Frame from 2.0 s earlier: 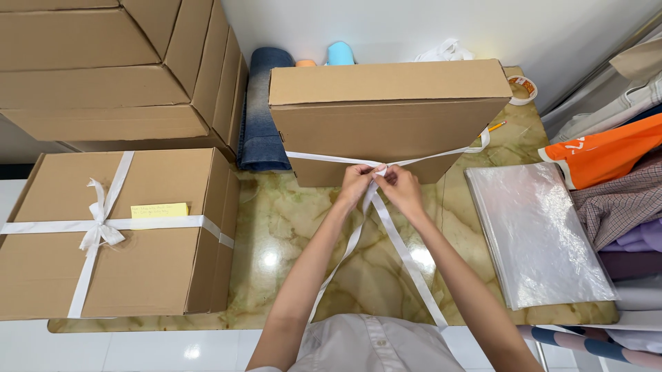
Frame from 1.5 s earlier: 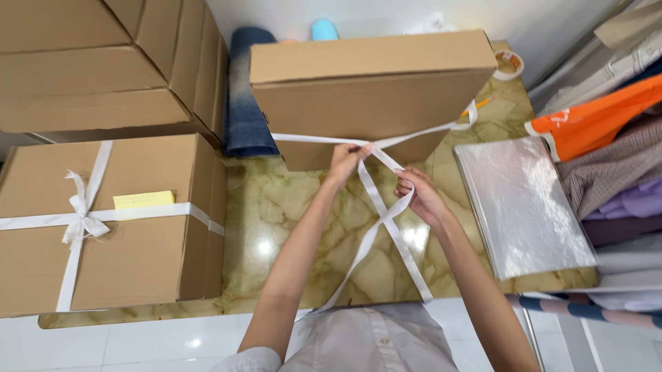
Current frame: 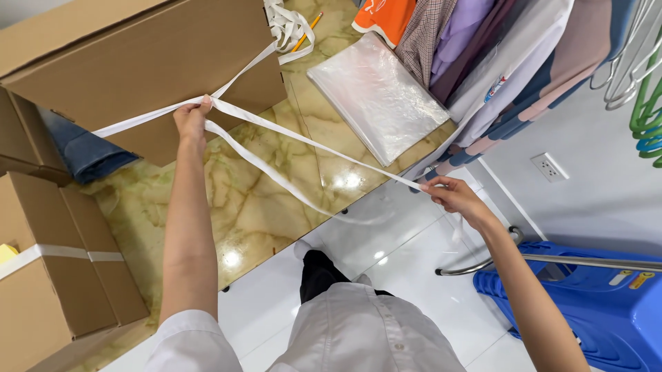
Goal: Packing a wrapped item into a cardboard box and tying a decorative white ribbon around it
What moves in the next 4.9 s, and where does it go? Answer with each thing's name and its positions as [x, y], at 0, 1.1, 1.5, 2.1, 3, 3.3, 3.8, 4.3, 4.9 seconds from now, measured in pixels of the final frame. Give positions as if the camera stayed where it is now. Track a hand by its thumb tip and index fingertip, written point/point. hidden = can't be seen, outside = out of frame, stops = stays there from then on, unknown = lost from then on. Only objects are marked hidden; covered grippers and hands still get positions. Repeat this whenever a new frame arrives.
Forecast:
long white ribbon: [210, 103] [219, 98] [232, 94] [213, 102] [211, 103] [214, 97] [220, 91] [224, 91] [213, 102]
left hand: [213, 92]/[209, 97] [226, 94]/[220, 91] [236, 90]/[233, 89] [204, 89]/[214, 91] [203, 90]/[209, 90] [211, 87]/[215, 88] [218, 78]/[220, 84] [224, 81]/[225, 86] [212, 117]/[206, 117]
right hand: [423, 189]/[422, 190] [318, 127]/[317, 121] [249, 99]/[250, 86] [229, 99]/[236, 100] [232, 98]/[234, 104] [234, 91]/[237, 98] [231, 92]/[238, 97] [222, 86]/[233, 92] [222, 91]/[227, 95]

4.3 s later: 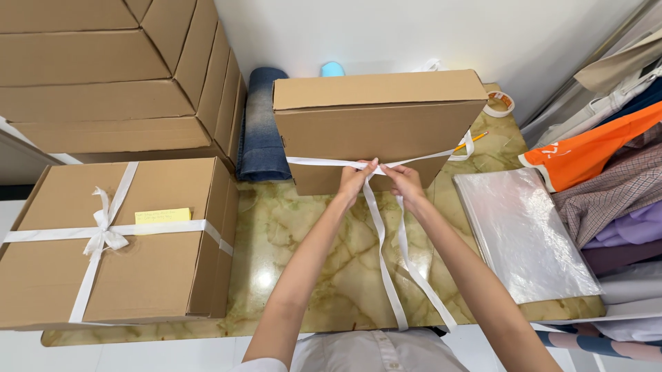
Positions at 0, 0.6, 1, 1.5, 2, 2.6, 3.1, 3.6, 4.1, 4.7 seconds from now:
long white ribbon: [376, 167] [364, 173] [364, 171] [360, 172] [369, 173] [370, 175] [368, 174] [369, 170] stops
left hand: [380, 160]/[377, 163] [356, 185]/[351, 181] [323, 191]/[319, 182] [251, 182]/[246, 175] [370, 177]/[380, 179] [359, 176]/[363, 179] [354, 172]/[360, 175] [367, 157]/[373, 173] [375, 152]/[383, 147] [380, 112]/[399, 111]
right hand: [380, 165]/[384, 172] [376, 168]/[377, 172] [374, 166]/[375, 169] [372, 166]/[373, 170] [374, 167]/[375, 171] [380, 168]/[381, 173] [379, 170]/[379, 175] [378, 170]/[377, 177] [371, 177]/[365, 182] [366, 184]/[367, 184]

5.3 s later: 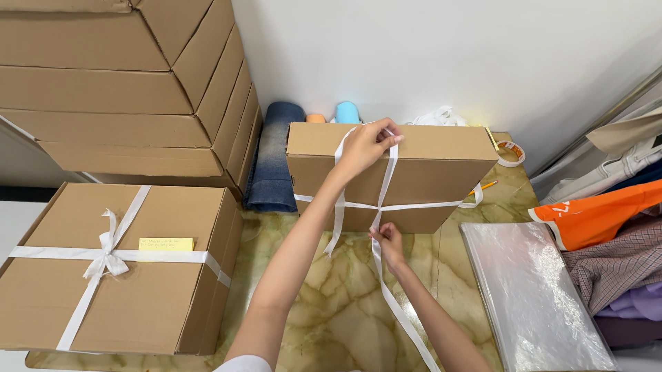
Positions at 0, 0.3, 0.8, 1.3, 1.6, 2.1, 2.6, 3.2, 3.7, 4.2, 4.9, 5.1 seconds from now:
flat brown cardboard box: [387, 176] [387, 176] [387, 176] [387, 176] [387, 176] [387, 176] [387, 176] [387, 176] [387, 176] [382, 170] [360, 157] [380, 153]
long white ribbon: [380, 208] [379, 207] [380, 203] [380, 203] [380, 203] [380, 203] [382, 203] [381, 203] [380, 202] [378, 199] [375, 194] [363, 197]
left hand: [398, 141]/[399, 137] [396, 143]/[395, 136] [392, 155]/[402, 123] [400, 134]/[392, 115] [407, 129]/[398, 112] [397, 131]/[396, 126] [404, 146]/[405, 119] [401, 141]/[395, 114] [395, 147]/[402, 132] [405, 174]/[408, 122] [367, 168]/[333, 104] [326, 178]/[297, 114]
right hand: [373, 228]/[380, 231] [372, 226]/[375, 231] [371, 224]/[375, 227] [371, 226]/[374, 229] [370, 228]/[373, 230] [376, 228]/[375, 228] [375, 225]/[376, 222] [373, 224]/[375, 223] [375, 227]/[377, 221] [375, 239]/[376, 234] [411, 250]/[403, 242] [444, 239]/[430, 229]

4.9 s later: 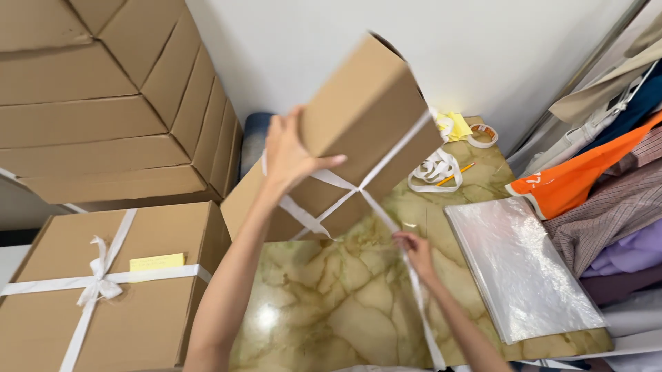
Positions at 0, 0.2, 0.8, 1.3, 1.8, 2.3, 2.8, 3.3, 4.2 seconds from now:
flat brown cardboard box: [336, 155] [352, 149] [363, 212] [360, 248] [354, 259] [360, 251] stops
long white ribbon: [358, 189] [346, 193] [349, 261] [350, 281] [359, 222] [377, 240] [371, 247] stops
left hand: [342, 164]/[303, 107] [303, 178]/[268, 121] [306, 269]/[298, 178] [335, 300]/[345, 214] [335, 292]/[365, 264] [367, 312]/[388, 309] [376, 319]/[378, 299] [351, 304]/[360, 289] [361, 290]/[363, 290]
right hand: [402, 240]/[394, 233] [432, 225]/[417, 217] [421, 233]/[417, 230] [428, 210]/[416, 207] [374, 201]/[375, 198] [367, 218]/[373, 208] [367, 252]/[374, 251] [370, 274]/[368, 272] [366, 277]/[366, 275]

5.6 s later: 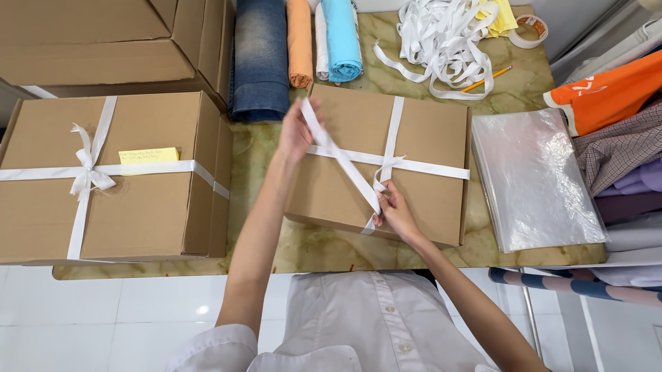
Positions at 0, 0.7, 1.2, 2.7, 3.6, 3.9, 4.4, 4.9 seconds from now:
left hand: [301, 97]/[315, 98] [381, 228]/[375, 219] [384, 197]/[379, 194] [390, 164]/[390, 170] [391, 160]/[390, 164] [391, 163]/[390, 165] [382, 146]/[389, 155] [397, 151]/[399, 154]
right hand: [377, 194]/[374, 189] [377, 183]/[374, 180] [386, 180]/[385, 177] [398, 169]/[398, 174] [383, 96]/[387, 99] [377, 112]/[384, 116] [385, 163]/[387, 166] [380, 202]/[379, 202]

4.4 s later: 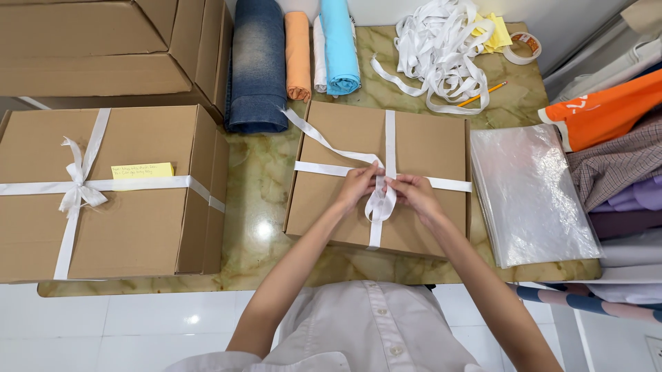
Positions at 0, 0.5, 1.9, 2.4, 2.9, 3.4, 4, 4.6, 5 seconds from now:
long white ribbon: [386, 178] [386, 185] [384, 184] [383, 187] [383, 193] stops
left hand: [381, 161]/[387, 170] [396, 167]/[397, 170] [392, 167]/[395, 170] [390, 177]/[392, 180] [389, 190]/[391, 190] [392, 186]/[394, 186] [389, 177]/[392, 185] [390, 183]/[390, 185] [394, 186]/[392, 187]
right hand: [383, 179]/[386, 182] [378, 219]/[377, 218] [387, 189]/[381, 188] [387, 193]/[385, 195] [392, 192]/[386, 195] [379, 197]/[385, 197] [381, 201]/[384, 209] [371, 216]/[377, 221] [380, 221]/[379, 225]

